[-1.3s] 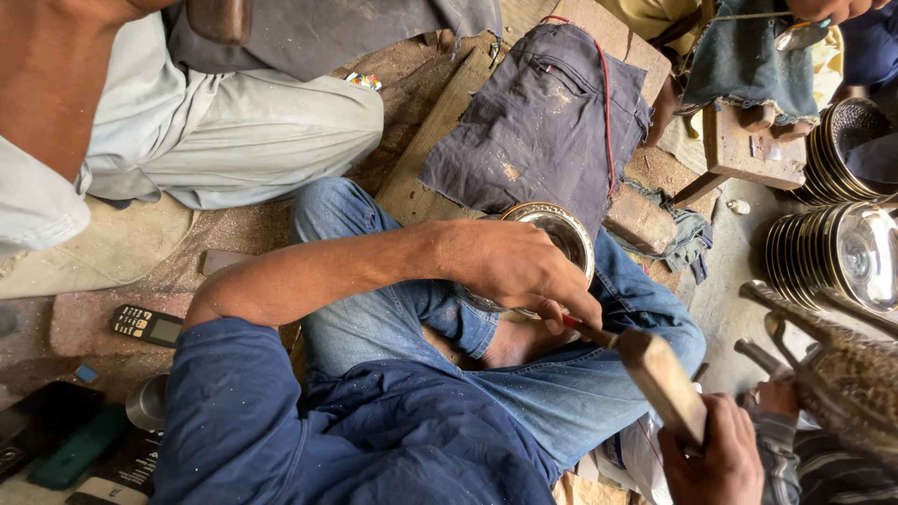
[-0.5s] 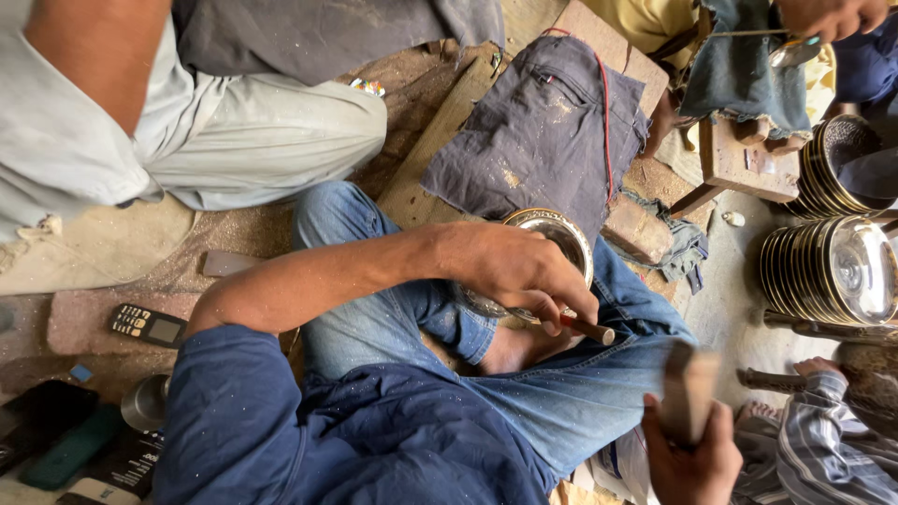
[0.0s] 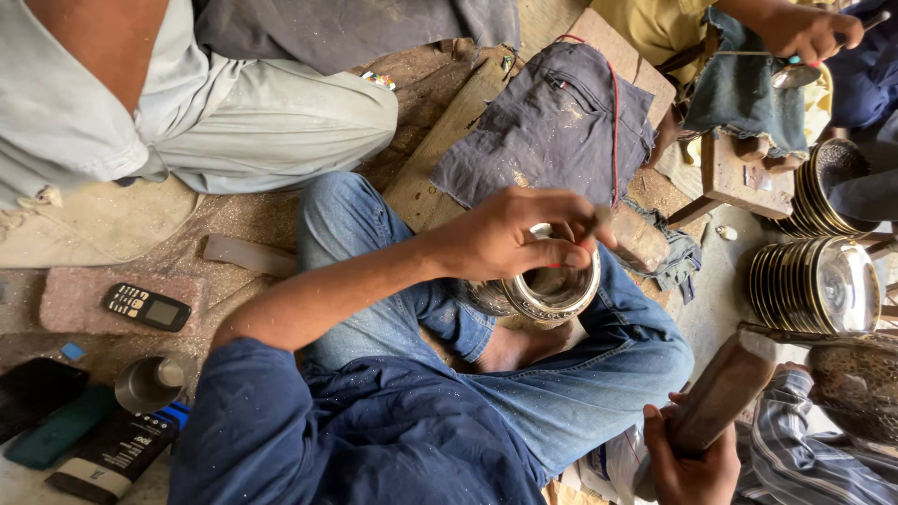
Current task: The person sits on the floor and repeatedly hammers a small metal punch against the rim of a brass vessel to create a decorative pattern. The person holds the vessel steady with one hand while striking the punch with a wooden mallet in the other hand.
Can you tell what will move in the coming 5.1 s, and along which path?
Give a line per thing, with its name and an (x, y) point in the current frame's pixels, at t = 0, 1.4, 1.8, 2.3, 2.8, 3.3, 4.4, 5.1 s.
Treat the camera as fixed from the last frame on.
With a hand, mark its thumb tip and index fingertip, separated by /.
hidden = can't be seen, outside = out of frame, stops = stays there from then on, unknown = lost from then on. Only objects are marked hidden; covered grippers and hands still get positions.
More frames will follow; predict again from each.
wooden mallet stick: (706, 410) (677, 400) (685, 356) (598, 314) (604, 259) (605, 252) (638, 407) (643, 466)
small metal punch with red band: (584, 240) (547, 310) (462, 198) (477, 246) (480, 295) (466, 312) (548, 315) (548, 329)
small engraved brass vessel: (540, 275) (540, 275) (540, 275) (549, 269) (561, 271) (569, 275) stops
left hand: (582, 276)/(606, 261) (539, 328)/(560, 301) (479, 215)/(480, 197) (491, 260)/(493, 246) (497, 305)/(491, 294) (477, 317)/(478, 302) (560, 315)/(578, 298) (545, 326)/(586, 315)
right hand: (652, 412)/(678, 400) (675, 427)/(703, 395) (630, 357)/(640, 339) (580, 308)/(568, 298) (583, 254)/(569, 253) (575, 253)/(579, 235) (626, 444)/(665, 411) (612, 472)/(650, 438)

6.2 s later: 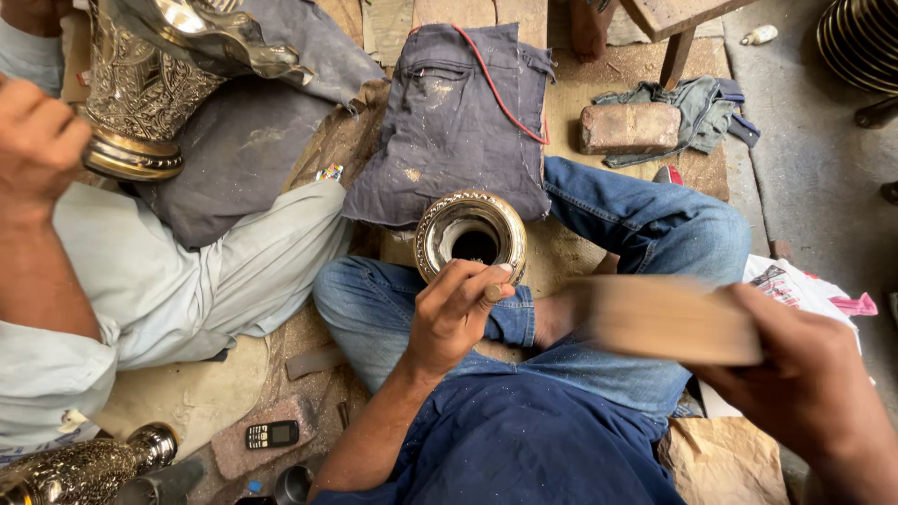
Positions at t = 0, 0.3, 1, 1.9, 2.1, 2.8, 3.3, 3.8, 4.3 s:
wooden mallet stick: (709, 325) (666, 336) (660, 331) (733, 380) (685, 323) (645, 315) (643, 324) (657, 289) (618, 285)
small metal punch with red band: (497, 293) hidden hidden (487, 301) (480, 280) hidden hidden hidden hidden
left hand: (506, 288)/(504, 269) (502, 290)/(506, 269) (496, 302)/(494, 272) (508, 300)/(503, 277) (492, 301)/(481, 281) (477, 295)/(477, 273) (485, 303)/(486, 271) (491, 302)/(486, 279) (483, 291)/(485, 266)
right hand: (682, 354)/(711, 282) (700, 350)/(718, 327) (696, 342)/(686, 300) (679, 402)/(684, 328) (698, 349)/(719, 316) (664, 331)/(671, 305) (665, 344)/(663, 301) (673, 299)/(691, 282) (638, 318)/(643, 271)

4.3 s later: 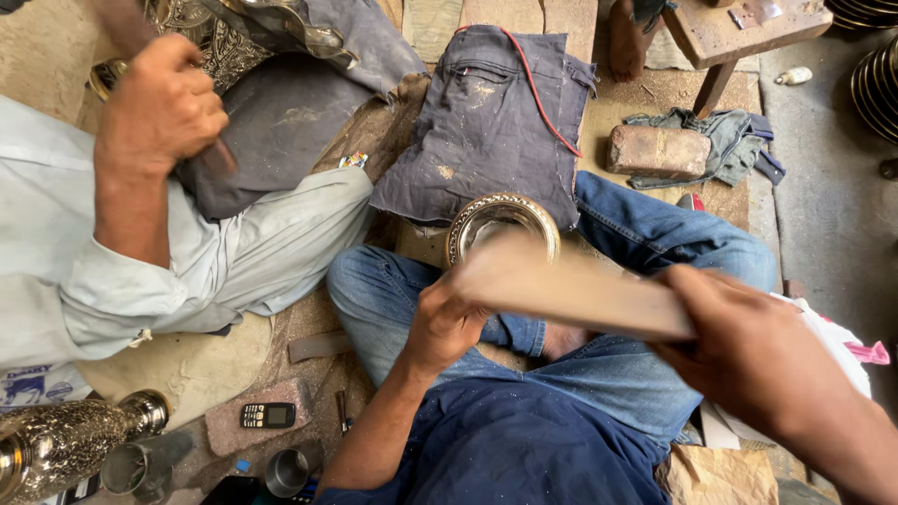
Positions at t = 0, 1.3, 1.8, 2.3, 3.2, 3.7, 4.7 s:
wooden mallet stick: (638, 309) (746, 264) (702, 305) (713, 257) (698, 297) (716, 256) (707, 285)
small metal punch with red band: hidden (493, 294) (504, 293) (478, 280) (490, 292) (462, 277) (491, 272)
left hand: (504, 299)/(511, 275) (508, 300)/(507, 273) (510, 298)/(512, 274) (496, 294)/(495, 272) (505, 300)/(499, 273) (484, 290)/(482, 264) (494, 290)/(497, 272)
right hand: (655, 344)/(666, 298) (683, 311)/(710, 257) (700, 334)/(722, 286) (710, 309)/(746, 253) (718, 326)/(720, 260) (731, 308)/(749, 234) (749, 310)/(742, 257)

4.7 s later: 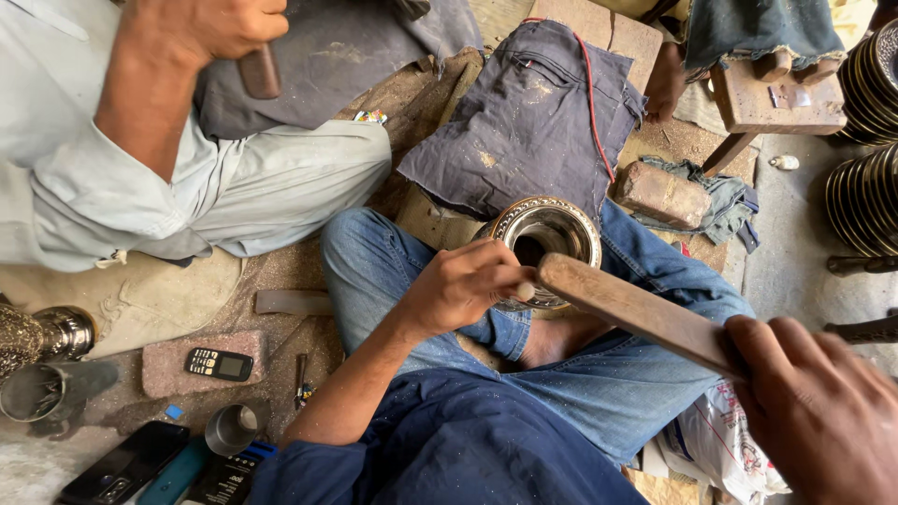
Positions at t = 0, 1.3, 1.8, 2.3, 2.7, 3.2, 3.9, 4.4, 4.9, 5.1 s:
wooden mallet stick: (702, 341) (703, 308) (794, 202) (691, 279) (702, 280) (735, 194) (688, 274) (737, 329) (751, 335) (745, 348)
small metal punch with red band: (525, 275) (508, 254) (497, 252) (504, 251) (496, 251) (496, 244) (497, 244) (517, 224) (592, 250) (597, 253)
left hand: (521, 293)/(534, 277) (511, 278)/(513, 257) (511, 265)/(520, 238) (512, 267)/(524, 241) (508, 262)/(514, 243) (509, 253)/(519, 229) (497, 242)/(499, 227) (530, 240)/(530, 220) (589, 267)/(611, 236) (592, 270)/(612, 237)
right hand: (732, 372)/(740, 325) (742, 336)/(740, 299) (688, 305)/(725, 271) (719, 304)/(735, 272) (725, 305)/(739, 278) (696, 289)/(754, 241) (727, 293)/(727, 264) (679, 358)/(707, 316) (695, 373)/(729, 352) (707, 386)/(751, 356)

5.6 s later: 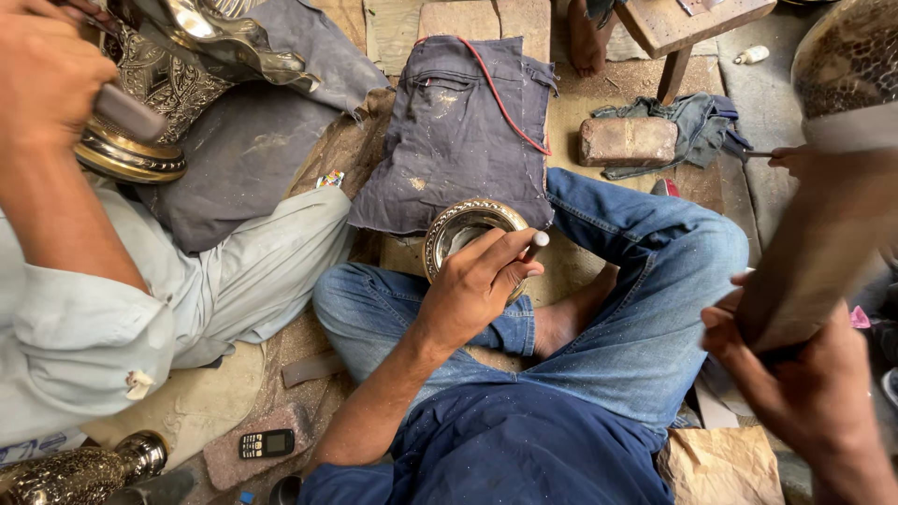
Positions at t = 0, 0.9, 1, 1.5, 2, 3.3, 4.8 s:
wooden mallet stick: (803, 260) (706, 307) (721, 292) (704, 301) (722, 269) (684, 311) (672, 312)
small metal punch with red band: (533, 248) (545, 255) (549, 254) (550, 253) (546, 245) (531, 271) (536, 274)
left hand: (541, 270)/(539, 231) (548, 274)/(553, 236) (548, 275)/(553, 237) (547, 274)/(558, 235) (545, 266)/(551, 226) (529, 284)/(538, 252) (525, 288)/(542, 258)
right hand: (706, 320)/(742, 268) (730, 348)/(751, 309) (727, 342)/(755, 304) (729, 344)/(751, 308) (717, 320)/(749, 278) (701, 350)/(714, 303) (685, 354)/(700, 320)

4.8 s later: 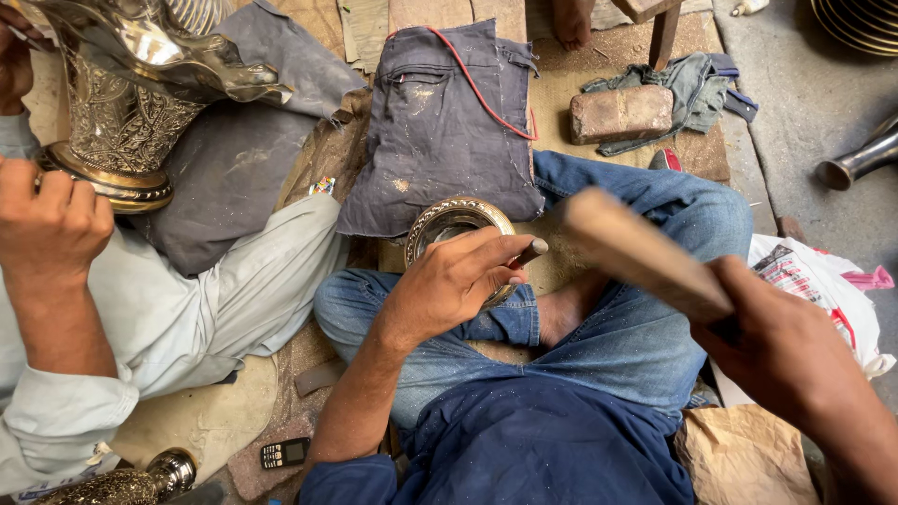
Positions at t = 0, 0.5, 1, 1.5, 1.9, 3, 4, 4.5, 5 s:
wooden mallet stick: (681, 281) (705, 266) (707, 244) (769, 259) (660, 302) (678, 295) (691, 259) (695, 283) (706, 286)
small metal punch with red band: (526, 257) (520, 251) (505, 261) (510, 271) (513, 273) (524, 270) (502, 259) (512, 276) (515, 275)
left hand: (517, 272)/(530, 239) (517, 268)/(525, 234) (515, 271)/(525, 236) (505, 287)/(520, 255) (506, 291)/(520, 259) (508, 288)/(531, 251) (507, 273)/(510, 248) (506, 290)/(516, 259) (511, 299)/(519, 263)
right hand: (697, 323)/(712, 286) (725, 299)/(734, 252) (699, 293)/(727, 252) (681, 315)/(691, 298) (680, 337)/(706, 296) (696, 325)/(709, 293) (687, 285)/(704, 243) (698, 319)/(717, 274) (674, 331)/(711, 305)

